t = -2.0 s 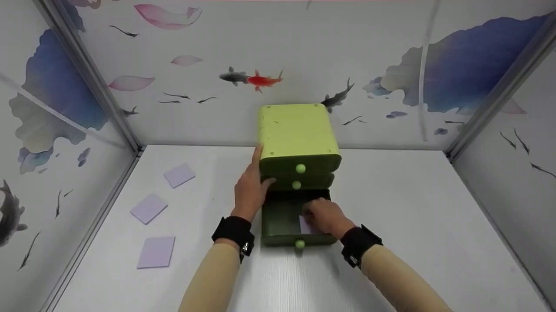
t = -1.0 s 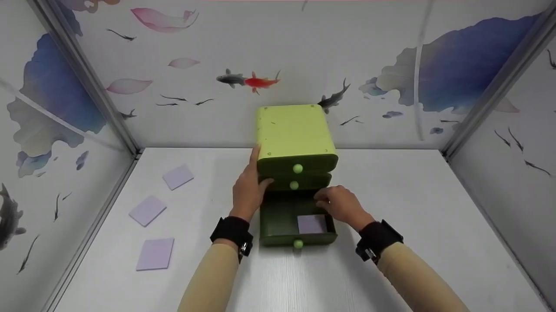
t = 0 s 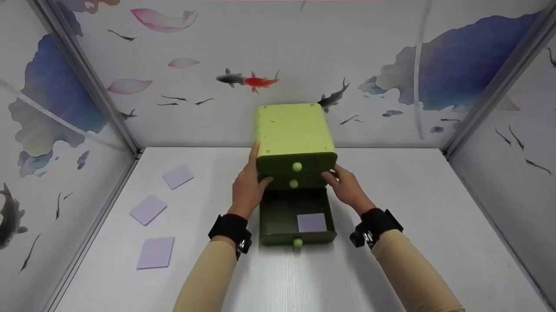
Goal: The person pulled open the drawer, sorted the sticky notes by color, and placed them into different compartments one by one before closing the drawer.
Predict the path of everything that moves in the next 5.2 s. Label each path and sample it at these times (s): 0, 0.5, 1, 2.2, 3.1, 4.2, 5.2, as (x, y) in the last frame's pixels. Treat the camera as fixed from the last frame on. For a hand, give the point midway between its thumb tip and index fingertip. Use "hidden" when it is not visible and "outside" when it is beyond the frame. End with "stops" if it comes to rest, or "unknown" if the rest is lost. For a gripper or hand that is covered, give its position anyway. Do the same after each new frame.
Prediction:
purple sticky note pad: (156, 252) (156, 252) hidden (157, 254) (169, 250) (232, 215) (281, 216)
left hand: (269, 162) (258, 172) (207, 219) (172, 248) (183, 236) (245, 204) (293, 204)

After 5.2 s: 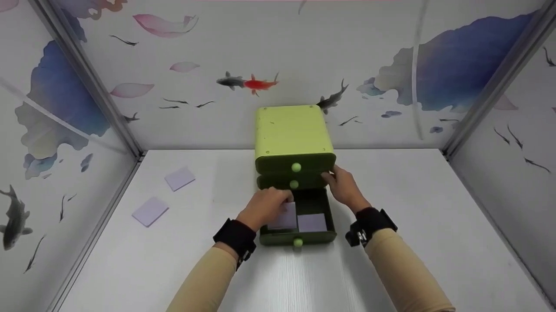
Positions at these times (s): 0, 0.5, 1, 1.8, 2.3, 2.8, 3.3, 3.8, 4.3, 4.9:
purple sticky note pad: (150, 211) (150, 211) (150, 211) (150, 211) (150, 211) (150, 211) (150, 211) (150, 211) (156, 211) (172, 215)
left hand: (293, 205) (293, 213) (292, 214) (291, 219) (286, 209) (263, 204) (212, 202) (178, 214) (178, 216) (184, 215)

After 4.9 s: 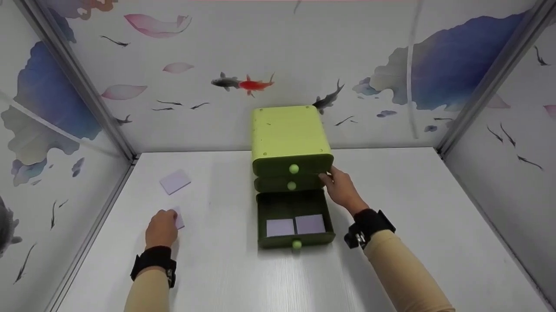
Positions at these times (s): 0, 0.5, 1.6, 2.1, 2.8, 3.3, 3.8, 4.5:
purple sticky note pad: (168, 219) (171, 223) (181, 225) (190, 218) (206, 207) (232, 204) (258, 210) (279, 219)
left hand: (180, 218) (179, 219) (187, 214) (197, 205) (213, 197) (239, 196) (266, 201) (290, 207)

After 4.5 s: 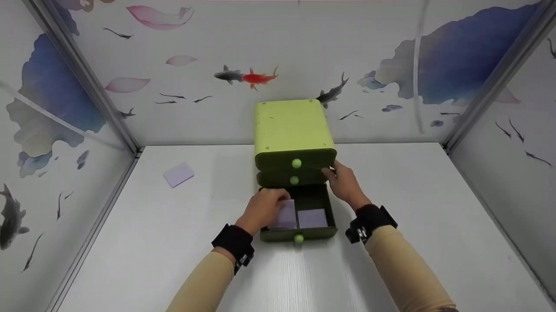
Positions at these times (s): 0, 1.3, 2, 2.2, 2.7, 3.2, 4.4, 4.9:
left hand: (292, 202) (289, 210) (287, 203) (274, 202) (235, 201) (210, 191) (199, 188) (201, 189)

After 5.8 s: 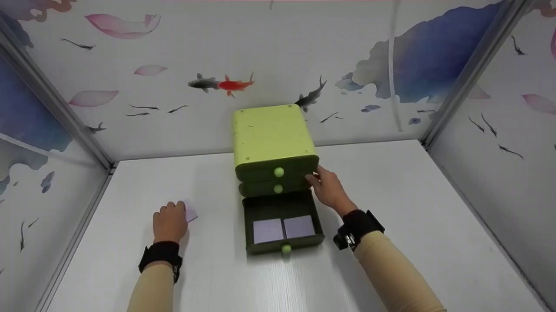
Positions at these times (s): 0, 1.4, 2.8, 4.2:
purple sticky note pad: (181, 212) (190, 219) (234, 217) (299, 224)
left hand: (185, 213) (194, 207) (243, 202) (305, 210)

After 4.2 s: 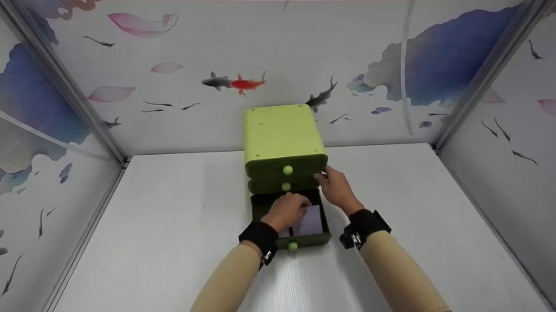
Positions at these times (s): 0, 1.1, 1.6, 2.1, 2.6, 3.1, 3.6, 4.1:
dark green drawer with round knob: (290, 221) (290, 221) (290, 221) (290, 221) (290, 221) (289, 217) (288, 208) (287, 200)
left hand: (313, 208) (309, 214) (308, 224) (295, 252) (294, 253) (293, 247) (293, 236) (291, 219)

